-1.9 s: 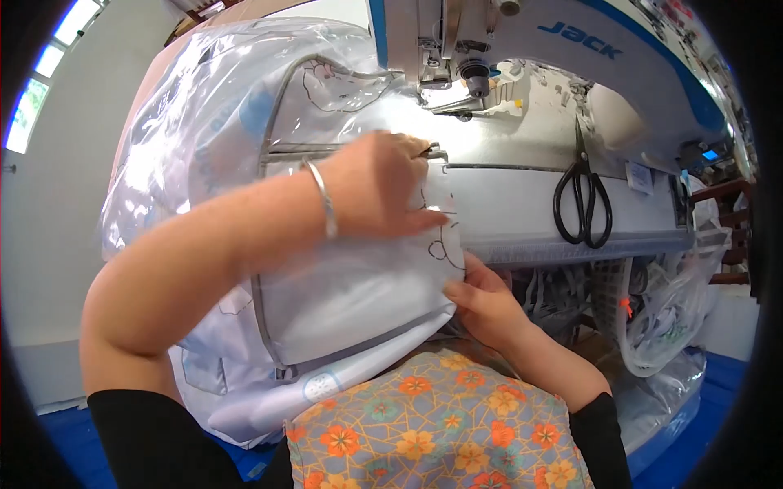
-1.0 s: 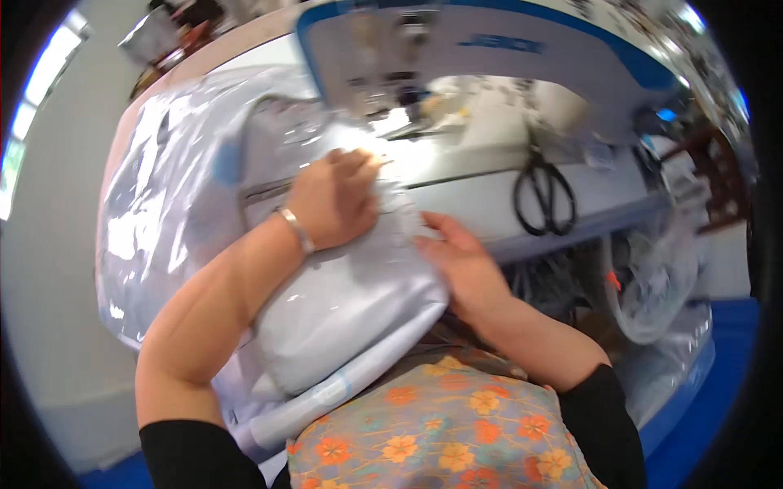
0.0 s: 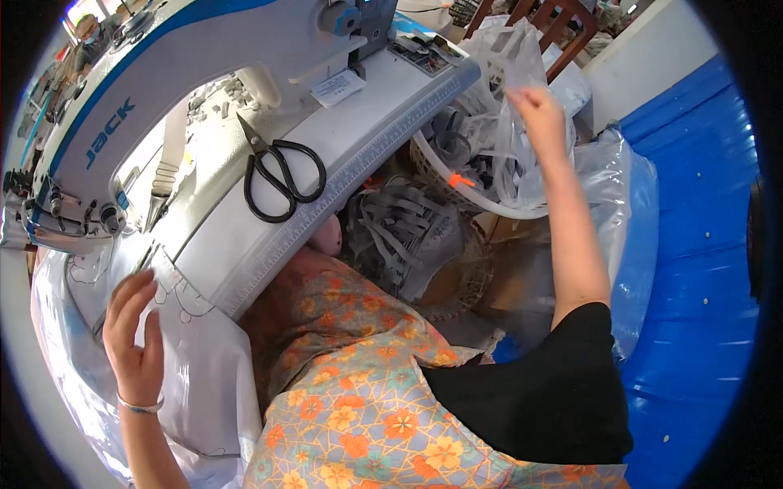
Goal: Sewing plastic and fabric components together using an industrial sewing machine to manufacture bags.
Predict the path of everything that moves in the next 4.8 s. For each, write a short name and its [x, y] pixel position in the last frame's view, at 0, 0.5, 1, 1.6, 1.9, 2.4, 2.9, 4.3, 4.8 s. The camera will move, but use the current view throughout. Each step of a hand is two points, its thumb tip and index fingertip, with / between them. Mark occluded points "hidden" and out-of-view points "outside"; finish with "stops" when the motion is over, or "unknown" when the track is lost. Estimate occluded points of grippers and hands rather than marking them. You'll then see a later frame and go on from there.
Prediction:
white printed fabric and clear plastic bag: [135, 367] [135, 367] [135, 367] [147, 391] [134, 380] [134, 368] stops
white ribbon strip: [510, 128] [366, 143] [179, 317] [137, 443] [170, 443] [161, 373] [159, 371] [127, 326] [122, 325]
left hand: [154, 323]/[154, 282] [276, 233]/[289, 242] [164, 316]/[184, 308] [93, 421]/[87, 408] [229, 370]/[236, 357] [152, 256]/[149, 250] [152, 251]/[154, 252] [165, 277]/[162, 256] [160, 279]/[156, 260]
right hand: [506, 99]/[507, 101] [524, 55]/[504, 47] [180, 308]/[190, 299] [218, 309]/[181, 305] [150, 259]/[142, 258] [193, 312]/[175, 315] [181, 274]/[160, 266] [208, 298]/[185, 299] [186, 269]/[175, 249]

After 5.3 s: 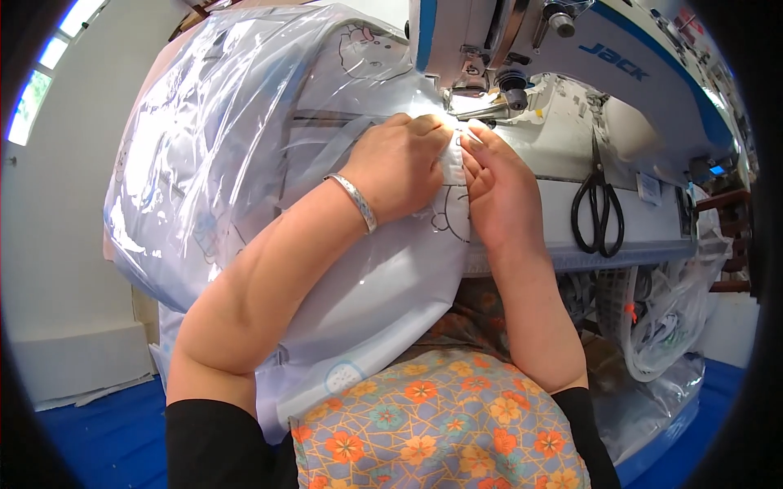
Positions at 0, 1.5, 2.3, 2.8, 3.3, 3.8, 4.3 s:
white printed fabric and clear plastic bag: [275, 196] [278, 189] [306, 163] [351, 185] [268, 263] [236, 274] [327, 310]
white ribbon strip: [324, 156] [322, 146] [349, 111] hidden hidden hidden hidden
left hand: [435, 158]/[441, 140] [426, 157]/[429, 150] [433, 161]/[444, 135] [374, 380]/[377, 322] [158, 233]/[160, 203] outside [203, 100]/[215, 87]
right hand: [481, 139]/[468, 127] [490, 179]/[482, 149] [463, 195]/[449, 182] [571, 199]/[577, 174] [366, 298]/[352, 275] [341, 222]/[311, 183] [535, 254]/[511, 225]

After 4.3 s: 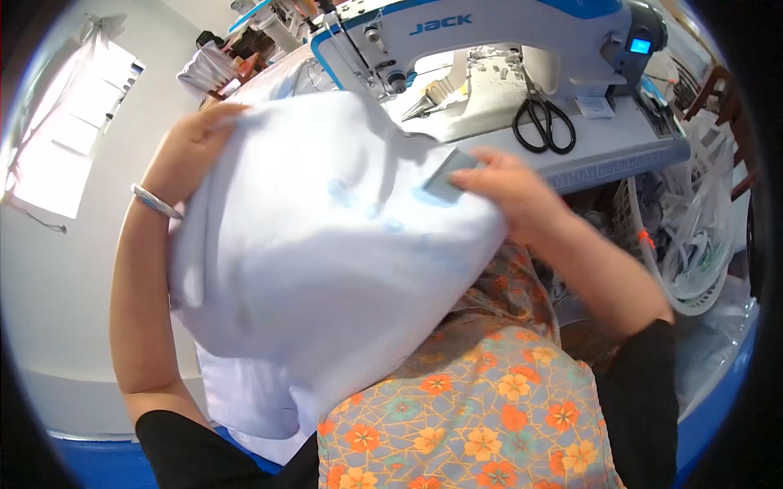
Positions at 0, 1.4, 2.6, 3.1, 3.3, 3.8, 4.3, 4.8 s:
white printed fabric and clear plastic bag: [312, 238] [303, 237] [325, 218] [324, 220] [322, 216] [322, 210] [322, 203] [325, 212]
left hand: [236, 132]/[241, 129] [328, 195]/[333, 168] [402, 166]/[403, 157] [401, 153]/[403, 146] [396, 147]/[397, 143] [393, 147]/[397, 141] [390, 147]/[397, 135] [336, 144]/[348, 127]
right hand: [455, 176]/[442, 168] [437, 198]/[417, 211] [435, 174]/[432, 170] [423, 160]/[417, 153] stops

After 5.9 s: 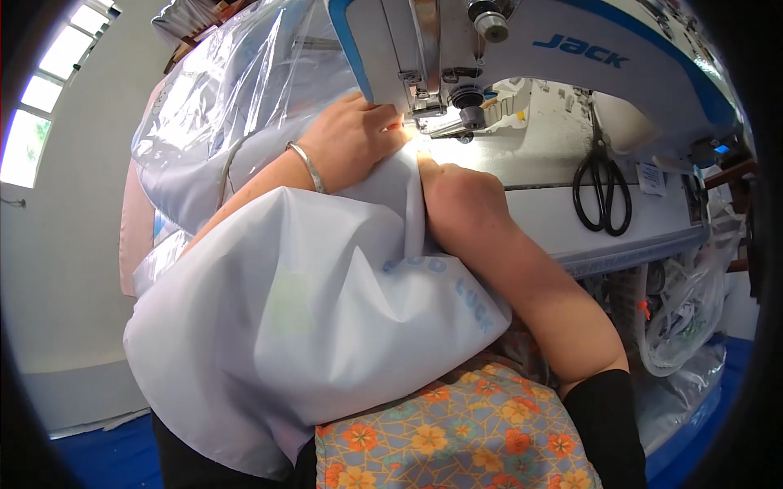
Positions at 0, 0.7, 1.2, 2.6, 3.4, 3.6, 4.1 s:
white printed fabric and clear plastic bag: [300, 232] [303, 230] [296, 232] [297, 247] [296, 252] [296, 257] [289, 253]
left hand: [388, 145]/[400, 136] [400, 151]/[402, 145] [403, 156]/[396, 158] [409, 177]/[412, 171] [412, 165]/[413, 165] [415, 175]/[419, 171] [405, 163]/[419, 155]
right hand: [431, 190]/[431, 177] [424, 182]/[421, 173] [444, 189]/[433, 167] [432, 207]/[426, 192] [426, 208]/[425, 198] [425, 206]/[426, 194] [421, 194]/[424, 189]

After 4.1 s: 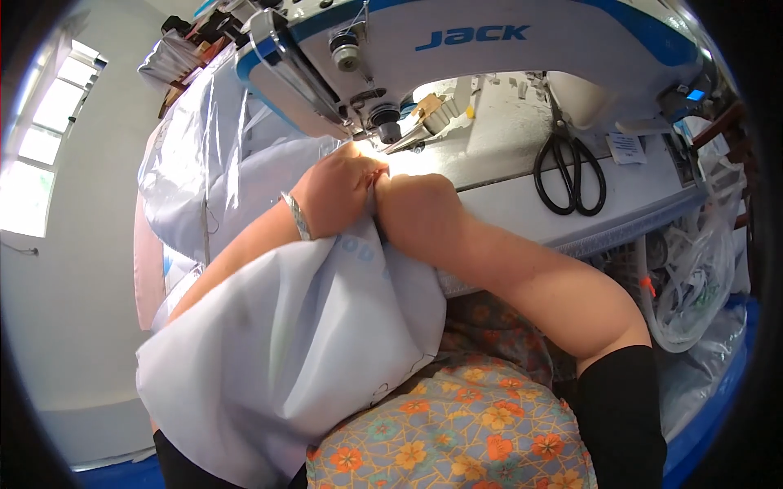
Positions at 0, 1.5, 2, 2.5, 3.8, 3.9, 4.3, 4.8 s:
white printed fabric and clear plastic bag: [275, 269] [253, 274] [235, 276] [255, 239] [233, 269] [239, 260] [244, 260] [250, 254]
left hand: [368, 178]/[382, 168] [214, 254]/[224, 240] [325, 244]/[317, 223] [245, 138]/[252, 109] [398, 280]/[375, 244] [384, 227]/[364, 210] [371, 216]/[374, 202] [389, 232]/[389, 225]
right hand: [389, 204]/[392, 198] [363, 325]/[352, 288] [416, 278]/[408, 250] unknown

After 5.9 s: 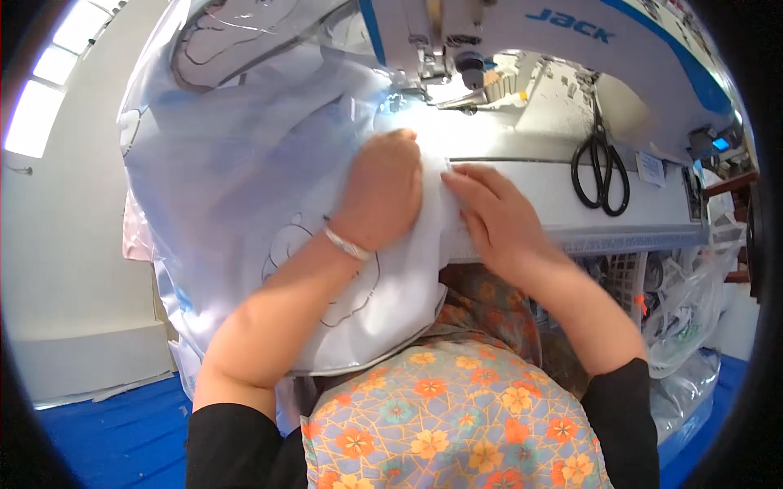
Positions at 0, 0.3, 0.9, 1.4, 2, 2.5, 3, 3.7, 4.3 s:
white printed fabric and clear plastic bag: [281, 189] [277, 182] [263, 167] [269, 169] [299, 188] [304, 177] [304, 172] stops
left hand: [415, 161]/[413, 150] [395, 148]/[391, 142] [384, 139]/[381, 134] [379, 129]/[379, 130] [404, 161]/[409, 148] [419, 167]/[424, 160] [421, 144]/[429, 139] [416, 152]/[418, 148] [413, 138]/[420, 135]
right hand: [475, 207]/[452, 179] [447, 296]/[431, 270] [348, 238]/[344, 183] [387, 224]/[381, 187] [487, 197]/[459, 169] [463, 208]/[448, 175] [457, 160]/[447, 143] [438, 196]/[428, 162] [446, 176]/[438, 153]

